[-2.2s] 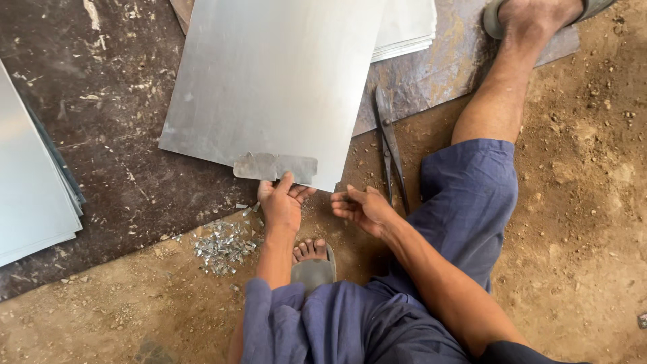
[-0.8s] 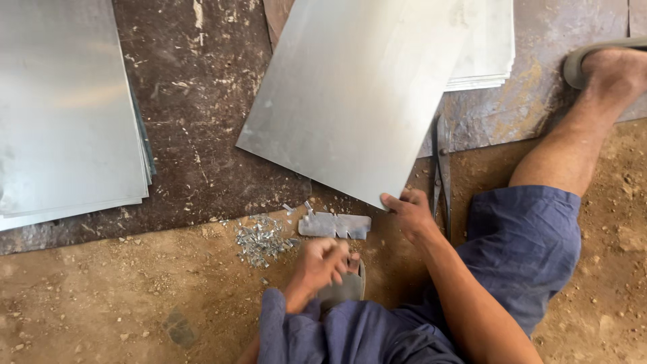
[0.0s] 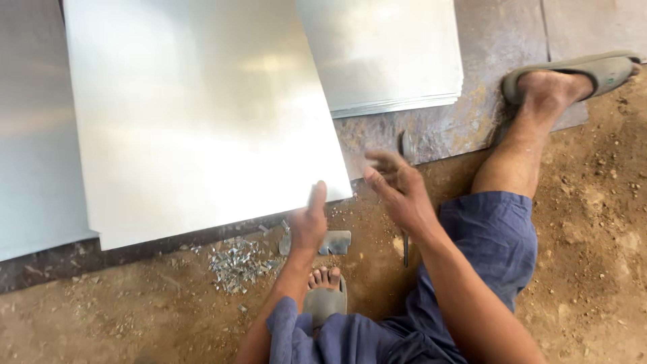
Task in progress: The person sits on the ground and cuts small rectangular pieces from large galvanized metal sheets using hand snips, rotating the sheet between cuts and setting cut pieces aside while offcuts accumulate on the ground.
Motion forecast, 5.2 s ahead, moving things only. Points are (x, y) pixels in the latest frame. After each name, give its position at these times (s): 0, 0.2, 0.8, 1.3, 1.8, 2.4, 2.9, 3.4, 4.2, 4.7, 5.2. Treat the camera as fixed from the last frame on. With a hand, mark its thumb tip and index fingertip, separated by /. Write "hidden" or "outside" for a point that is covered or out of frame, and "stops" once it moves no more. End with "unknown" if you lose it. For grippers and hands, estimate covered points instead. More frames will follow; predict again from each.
large galvanized metal sheet: (202, 111) (227, 116) (269, 135) (265, 134) (258, 128) (258, 129) (260, 127) (259, 129) (261, 126) (261, 124) (258, 120)
small notched metal template: (323, 243) (323, 243) (323, 243) (352, 211) (377, 185) (380, 184) (379, 187) (366, 192) (361, 191) (365, 181) (369, 177)
long dark hand snips: (405, 157) (405, 157) (405, 157) (405, 157) (405, 157) (405, 157) (405, 157) (405, 157) (402, 206) (387, 221) (386, 218)
left hand: (318, 186)/(324, 190) (304, 196)/(313, 191) (349, 228)/(347, 230) (323, 227)/(329, 219) (340, 214)/(342, 200) (340, 214)/(344, 204) (361, 230)/(355, 216) (348, 203)/(344, 195) (349, 196)/(352, 192) (351, 185)/(354, 181) (350, 186)/(353, 185)
right hand: (363, 174)/(364, 157) (354, 180)/(343, 186) (358, 184)/(356, 190) (356, 207)/(358, 192) (357, 207)/(357, 194) (358, 207)/(357, 194) (359, 197)/(359, 200) (379, 201)/(389, 197) (394, 247)/(390, 261) (383, 266)/(378, 275) (378, 259)/(385, 278)

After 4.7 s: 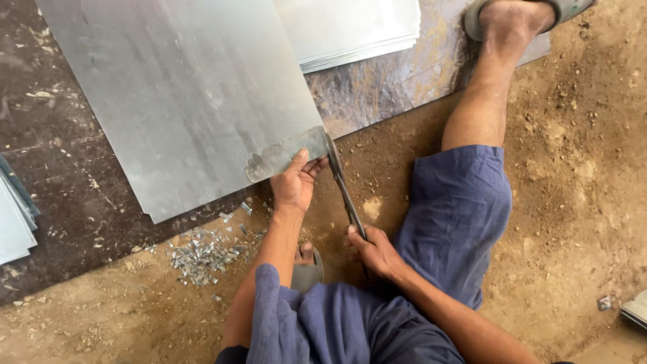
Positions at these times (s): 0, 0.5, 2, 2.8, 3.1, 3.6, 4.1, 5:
large galvanized metal sheet: (187, 93) (181, 89) (121, 96) (234, 85) (234, 89) (236, 89) (237, 93) (291, 35)
small notched metal template: (287, 155) (286, 155) (219, 155) (145, 160) (144, 161) (145, 161) (143, 162) (283, 174)
long dark hand snips: (343, 187) (341, 184) (350, 189) (262, 205) (251, 203) (251, 200) (254, 205) (355, 158)
left hand: (305, 150)/(308, 145) (305, 152)/(308, 150) (247, 159)/(242, 151) (161, 160)/(171, 180) (161, 160)/(170, 179) (162, 161)/(169, 181) (159, 161)/(169, 176) (289, 179)/(294, 181)
right hand: (351, 229)/(347, 238) (346, 222)/(355, 239) (359, 223)/(348, 222) (293, 213)/(312, 216) (287, 211)/(310, 207) (291, 205)/(321, 201) (281, 216)/(306, 207) (369, 171)/(349, 181)

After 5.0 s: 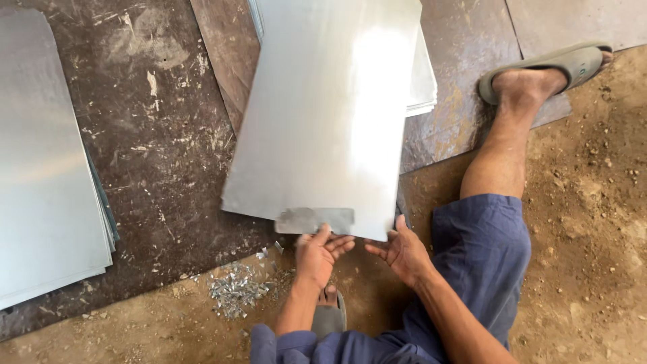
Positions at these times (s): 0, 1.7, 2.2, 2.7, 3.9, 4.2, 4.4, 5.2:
large galvanized metal sheet: (329, 106) (349, 102) stops
large galvanized metal sheet: hidden outside outside outside (212, 131) (216, 138) (217, 143) (226, 145)
small notched metal template: (314, 219) (373, 222) (353, 226) (383, 220) (293, 197) (289, 193) (289, 193) (313, 206)
left hand: (320, 224)/(324, 227) (77, 217)/(23, 220) (108, 283)/(93, 294) (20, 271)/(52, 267) (276, 232)/(279, 225) (286, 237)/(290, 231) (302, 226)/(294, 217) (304, 228)/(310, 214)
right hand: (394, 221)/(376, 230) (382, 231)/(384, 226) (369, 236)/(374, 236) (392, 233)/(394, 238) (331, 185)/(331, 191) (322, 207)/(326, 192) (321, 212)/(322, 192) (328, 212)/(329, 192)

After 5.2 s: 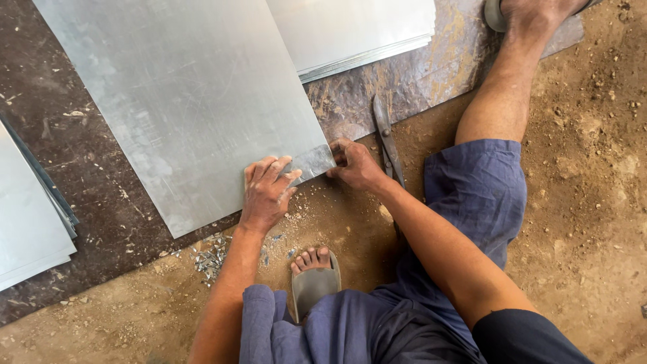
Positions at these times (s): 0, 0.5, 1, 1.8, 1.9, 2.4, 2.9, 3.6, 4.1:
large galvanized metal sheet: (187, 99) (190, 106) (190, 107) (190, 111) (189, 112) (182, 107) stops
small notched metal template: (303, 165) (302, 165) (301, 166) (292, 173) (291, 173) (293, 173) (295, 173) stops
long dark hand snips: (388, 150) (388, 150) (388, 150) (388, 150) (388, 150) (384, 153) (382, 166) (353, 196) (354, 193)
left hand: (296, 190)/(301, 174) (295, 188)/(298, 176) (293, 187)/(298, 174) (323, 182)/(324, 179) (314, 171)/(314, 164) (312, 169)/(308, 163) (314, 166)/(315, 160) (320, 164)/(322, 161) (320, 161)/(319, 159)
right hand: (322, 171)/(321, 148) (321, 170)/(318, 152) (320, 169)/(317, 152) (324, 159)/(325, 157) (322, 159)/(323, 156) (385, 195)/(397, 188) (377, 219)/(379, 227) (363, 241)/(368, 254) (364, 236)/(373, 252)

